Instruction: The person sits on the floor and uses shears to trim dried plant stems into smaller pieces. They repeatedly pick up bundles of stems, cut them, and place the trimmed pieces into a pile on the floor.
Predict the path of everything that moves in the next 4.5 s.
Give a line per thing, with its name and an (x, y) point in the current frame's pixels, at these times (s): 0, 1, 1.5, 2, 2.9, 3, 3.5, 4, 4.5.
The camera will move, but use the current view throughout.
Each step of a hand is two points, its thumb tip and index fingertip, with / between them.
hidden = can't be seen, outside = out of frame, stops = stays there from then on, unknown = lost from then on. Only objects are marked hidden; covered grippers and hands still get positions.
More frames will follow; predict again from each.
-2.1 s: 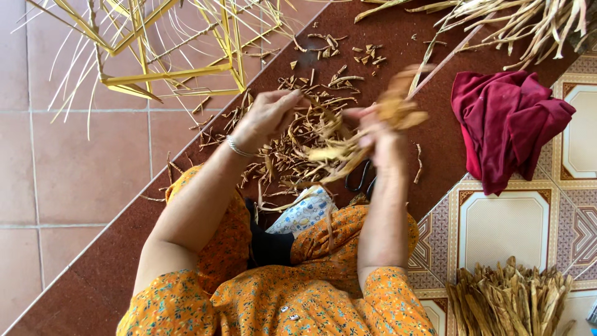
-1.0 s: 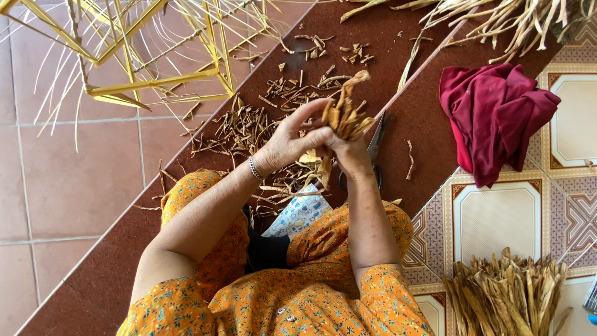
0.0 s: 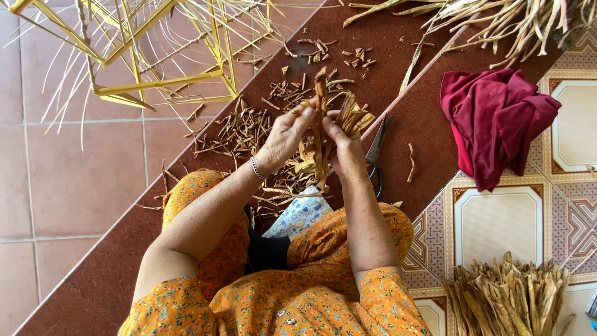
bundle of dried plant stems: (330, 129) (316, 133) (339, 133) (326, 126) (336, 131) (335, 130) (330, 134) (320, 126) (307, 130)
left hand: (306, 109)/(321, 101) (299, 103)/(305, 103) (329, 140)/(328, 143) (319, 119)/(323, 118) (336, 143)/(338, 132) (337, 144)/(338, 132) (336, 143)/(329, 127) (325, 135)/(319, 124) (310, 128)/(319, 111)
right hand: (328, 121)/(323, 119) (319, 130)/(313, 126) (351, 118)/(347, 125) (368, 124)/(339, 114) (365, 135)/(345, 88) (367, 134)/(351, 88) (362, 135)/(355, 100) (344, 123)/(344, 110) (338, 121)/(346, 126)

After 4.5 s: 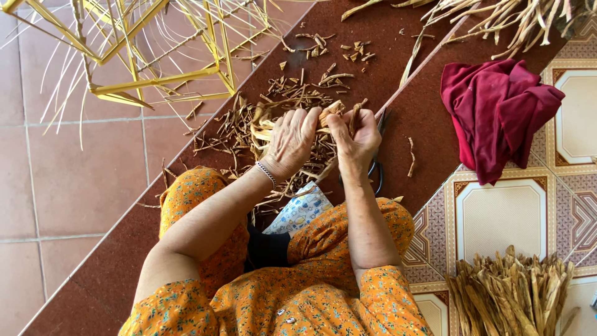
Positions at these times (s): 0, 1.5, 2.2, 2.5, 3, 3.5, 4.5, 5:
bundle of dried plant stems: (303, 126) (315, 117) (305, 116) (300, 115) (298, 113) (307, 110) (301, 115) (301, 120)
black-handled shears: (376, 155) (376, 155) (370, 154) (373, 157) (341, 171) (291, 193) (292, 196) (305, 193)
left hand: (307, 124)/(316, 106) (324, 130)/(326, 119) (315, 107)/(314, 111) (309, 103)/(306, 108) (311, 111)/(314, 107) (324, 121)/(324, 103) (320, 121)/(321, 109) (317, 114)/(317, 121)
right hand: (335, 117)/(343, 121) (347, 112)/(334, 100) (358, 168)/(374, 160) (371, 169)/(389, 160) (383, 171)/(369, 141) (338, 185)/(339, 149) (339, 190)/(333, 157) (345, 185)/(339, 157)

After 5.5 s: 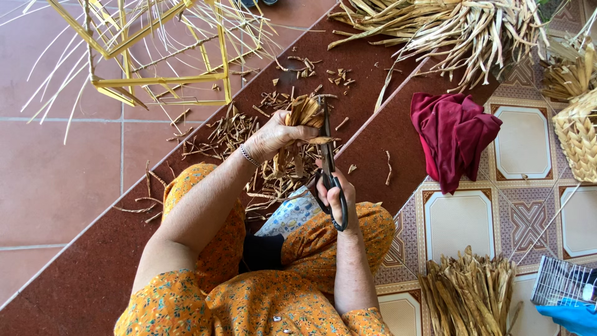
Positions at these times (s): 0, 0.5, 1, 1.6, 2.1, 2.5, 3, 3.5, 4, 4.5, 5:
bundle of dried plant stems: (301, 121) (301, 122) (306, 125) (303, 132) (305, 127) (314, 136) (297, 120) (297, 122) (303, 127) (313, 133) (296, 120)
black-handled shears: (328, 165) (341, 166) (327, 165) (326, 165) (342, 155) (365, 135) (335, 153) (324, 155) (336, 145) (375, 134) (326, 153)
left hand: (314, 132)/(311, 133) (318, 131)/(314, 130) (317, 132)/(320, 133) (317, 137)/(319, 139) (313, 136)/(315, 124) (325, 155)/(327, 129) (310, 117)/(312, 115) (312, 119)/(312, 122) (314, 133)/(309, 118) (321, 146)/(325, 130) (309, 121)/(308, 121)
right hand: (334, 189)/(317, 163) (334, 189)/(331, 161) (319, 185)/(326, 158) (317, 181)/(326, 156) (324, 173)/(332, 152) (336, 142)/(358, 129) (335, 166)/(326, 146) (318, 171)/(314, 151) (313, 156)/(326, 142) (339, 140)/(359, 126) (327, 171)/(318, 150)

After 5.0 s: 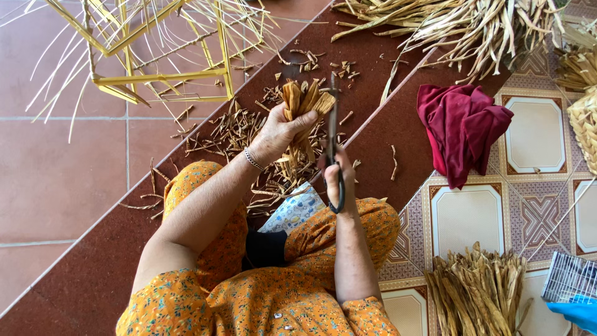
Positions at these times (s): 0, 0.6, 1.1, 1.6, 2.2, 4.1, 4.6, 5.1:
bundle of dried plant stems: (301, 114) (301, 114) (302, 112) (308, 113) (305, 121) (214, 100) (211, 115) (283, 155)
black-handled shears: (332, 147) (331, 151) (350, 147) (365, 141) (337, 147) (384, 153) stops
left hand: (314, 115)/(314, 115) (313, 114)/(313, 112) (314, 112)/(315, 112) (321, 128)/(317, 111) (322, 133)/(321, 117) (71, 23)/(84, 42) (91, 64)/(107, 67) (254, 139)/(233, 95)
right hand: (333, 166)/(324, 144) (325, 169)/(325, 145) (336, 155)/(333, 147) (348, 158)/(372, 130) (332, 171)/(346, 137) (327, 159)/(323, 150) (326, 154)/(325, 151) (314, 155)/(314, 160)

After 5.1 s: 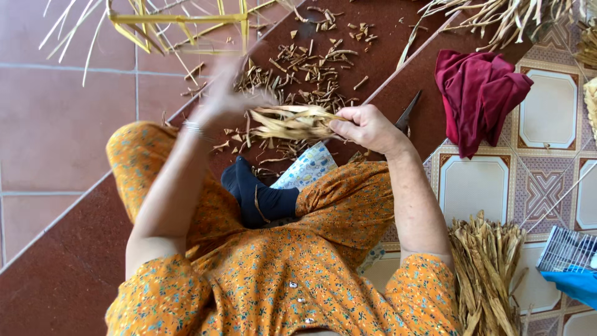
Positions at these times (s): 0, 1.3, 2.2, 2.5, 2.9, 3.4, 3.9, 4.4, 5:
bundle of dried plant stems: (298, 122) (318, 130) (316, 111) (342, 123) (347, 131) (345, 119) (326, 80) (312, 74) (298, 79)
black-handled shears: (403, 122) (403, 122) (403, 122) (403, 122) (403, 122) (403, 122) (392, 134) (402, 139) (357, 101)
left hand: (266, 104)/(246, 53) (319, 140)/(321, 125) (310, 113)/(316, 118) (314, 136)/(317, 127) (323, 155)/(319, 155) (336, 132)/(337, 139) (327, 89)/(335, 86) (317, 81)/(325, 78) (313, 75)/(315, 57)
right hand: (332, 125)/(331, 129) (333, 128)/(331, 124) (328, 149)/(309, 145) (372, 109)/(358, 98) (383, 107)/(369, 105) (382, 116)/(363, 90) (376, 148)/(394, 137) (400, 144)/(406, 140) (358, 125)/(345, 98)

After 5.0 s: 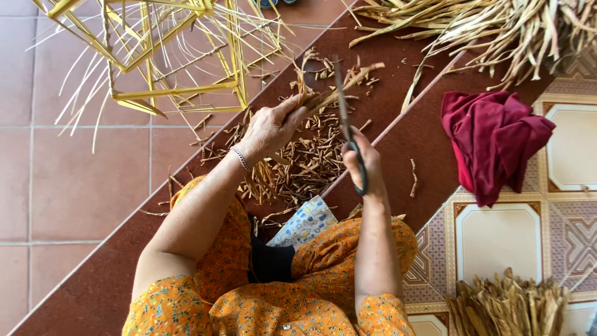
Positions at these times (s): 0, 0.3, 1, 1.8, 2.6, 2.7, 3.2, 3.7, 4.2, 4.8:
bundle of dried plant stems: (291, 117) (287, 117) (277, 100) (281, 111) (270, 97) (272, 100) (261, 97) (267, 98) (263, 92) (277, 100)
black-handled shears: (349, 133) (330, 138) (360, 136) (349, 136) (348, 138) (351, 134) (356, 150) (329, 143) (330, 147) (316, 136)
left hand: (304, 112)/(307, 96) (296, 115)/(298, 97) (276, 96)/(287, 93) (282, 102)/(277, 120) (262, 90)/(277, 102) (265, 91)/(271, 109) (255, 83)/(263, 95) (262, 84)/(270, 101) (254, 77)/(268, 90) (267, 87)/(270, 103)
right hand: (349, 157)/(340, 131) (322, 164)/(330, 130) (360, 156)/(348, 133) (356, 156)/(339, 131) (361, 152)/(334, 135) (364, 148)/(336, 131) (346, 158)/(353, 140) (316, 160)/(336, 137) (317, 166)/(333, 151) (305, 152)/(328, 132)

